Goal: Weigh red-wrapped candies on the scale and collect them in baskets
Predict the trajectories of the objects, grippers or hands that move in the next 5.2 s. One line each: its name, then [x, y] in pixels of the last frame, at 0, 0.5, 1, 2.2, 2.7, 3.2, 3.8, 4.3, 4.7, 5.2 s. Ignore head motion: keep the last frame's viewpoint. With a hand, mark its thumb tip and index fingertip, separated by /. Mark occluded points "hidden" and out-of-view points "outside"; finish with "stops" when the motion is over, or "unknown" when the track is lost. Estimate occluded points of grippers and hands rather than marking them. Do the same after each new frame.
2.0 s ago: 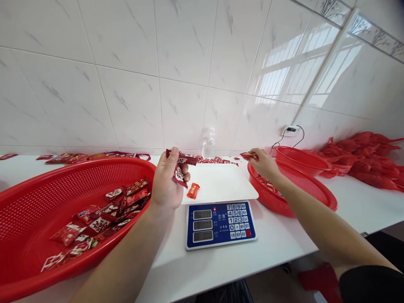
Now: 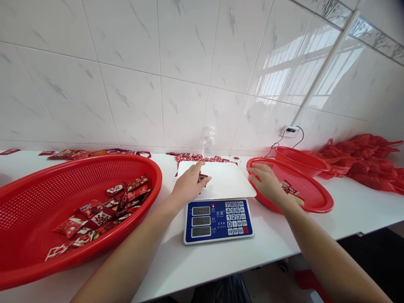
handful of red and white candy packets: hidden hidden [130, 202] [190, 171] [209, 186] stops
dark red packet with white label: hidden hidden hidden hidden hidden [190, 152] [237, 178] [244, 173] [238, 174] [221, 167]
left hand: [211, 177]/[208, 165] [210, 188]/[210, 175] [131, 217]/[139, 195] [198, 172]/[195, 173] [200, 163]/[197, 163] [198, 160]/[200, 153] [242, 180]/[247, 175] [211, 181]/[205, 171] [225, 168]/[223, 166] [224, 167]/[225, 167]
right hand: [252, 175]/[247, 170] [213, 191]/[207, 182] [224, 206]/[220, 202] [228, 195]/[224, 191] [230, 193]/[226, 188] [230, 192]/[225, 188] [233, 189]/[228, 191] [243, 185]/[237, 190] [238, 186]/[235, 192] [236, 188]/[232, 185]

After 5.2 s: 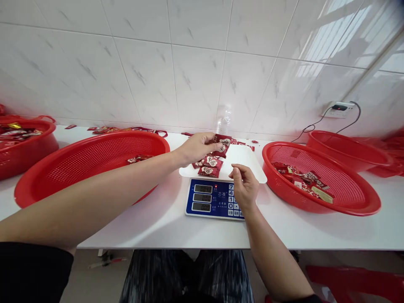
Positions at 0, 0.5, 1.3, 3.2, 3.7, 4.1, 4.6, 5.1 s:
dark red packet with white label: [221, 146] [213, 158] hidden hidden hidden hidden hidden hidden
left hand: [224, 147]/[226, 147] [218, 169]/[216, 154] [200, 158]/[209, 145] unknown
right hand: [236, 170]/[232, 167] [233, 171]/[230, 165] [231, 172]/[229, 165] [232, 175]/[230, 170] [230, 176]/[228, 171] [231, 173]/[228, 168] [235, 174]/[232, 169] [230, 177]/[228, 171]

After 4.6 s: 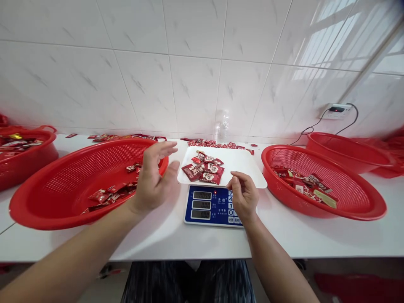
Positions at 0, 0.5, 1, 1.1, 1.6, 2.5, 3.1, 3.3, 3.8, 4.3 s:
handful of red and white candy packets: [206, 168] [206, 168] [194, 167] [192, 168] [199, 156] hidden hidden hidden hidden hidden
few red candy packets: hidden hidden hidden hidden [199, 171] [199, 171] [180, 160] [179, 158] [210, 155] hidden
left hand: [179, 163]/[177, 144] [184, 182]/[176, 163] [175, 178]/[169, 160] [175, 178]/[170, 161] [178, 177]/[174, 161] [177, 176]/[174, 161] [177, 178]/[174, 164] [178, 179]/[177, 165] [177, 177]/[177, 166] [182, 186]/[181, 171]
right hand: [234, 180]/[230, 174] [229, 183]/[226, 177] [191, 172]/[197, 152] [186, 176]/[191, 156] [200, 158]/[204, 159] unknown

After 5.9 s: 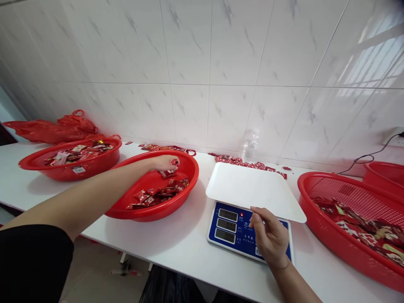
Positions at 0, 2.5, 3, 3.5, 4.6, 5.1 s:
handful of dark red candy packets: hidden [176, 179] [180, 177] [207, 161] [228, 174] [229, 177]
right hand: [254, 218]/[250, 210] [258, 210]/[255, 202] [257, 207]/[254, 200] [259, 207]/[256, 200] [266, 205]/[262, 198] [266, 205]/[261, 198]

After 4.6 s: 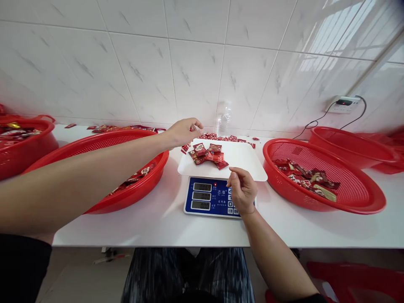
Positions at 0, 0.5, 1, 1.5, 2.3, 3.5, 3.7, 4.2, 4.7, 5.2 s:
handful of dark red candy packets: [196, 152] [198, 155] [200, 158] [198, 163] [199, 154] [201, 157] stops
dark red patterned packet: hidden hidden hidden hidden hidden hidden hidden [202, 119] [191, 158] [198, 163]
left hand: [204, 133]/[202, 131] [207, 143]/[206, 140] [215, 148]/[212, 144] [207, 152]/[207, 147] [197, 166]/[199, 149] [218, 154]/[215, 153] [217, 152]/[215, 153] [196, 112]/[195, 113] [196, 148]/[193, 144] [196, 153]/[196, 151]
right hand: [233, 175]/[229, 170] [232, 175]/[228, 170] [232, 175]/[228, 170] [232, 175]/[228, 170] [230, 177]/[227, 170] [243, 174]/[238, 165] [242, 174]/[237, 165] [241, 175]/[236, 166] [238, 175]/[235, 166] [236, 175]/[231, 169]

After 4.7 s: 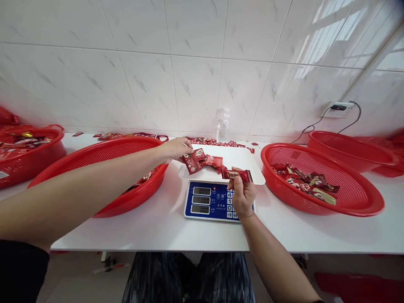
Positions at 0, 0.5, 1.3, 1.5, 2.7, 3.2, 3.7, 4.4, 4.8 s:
long dark red candy packet: [237, 175] [237, 175] [237, 176] [239, 172] [219, 168] [251, 167] [241, 169] [236, 172] [241, 192]
dark red patterned packet: [191, 162] [198, 167] [202, 169] stops
dark red candy packet: hidden hidden hidden hidden hidden hidden [201, 157] [198, 139] [228, 183]
left hand: [196, 153]/[193, 149] [196, 158]/[196, 156] [207, 151]/[210, 149] [217, 151]/[218, 149] [217, 161]/[214, 157] [210, 151]/[213, 149] [196, 165]/[207, 154] [200, 142]/[203, 140] [224, 184]/[229, 182]
right hand: [236, 179]/[233, 170] [234, 179]/[229, 173] [235, 179]/[230, 172] [237, 177]/[235, 166] [223, 175]/[228, 163] [246, 176]/[248, 172] [236, 177]/[238, 172] [229, 179]/[231, 173] [224, 190]/[229, 179]

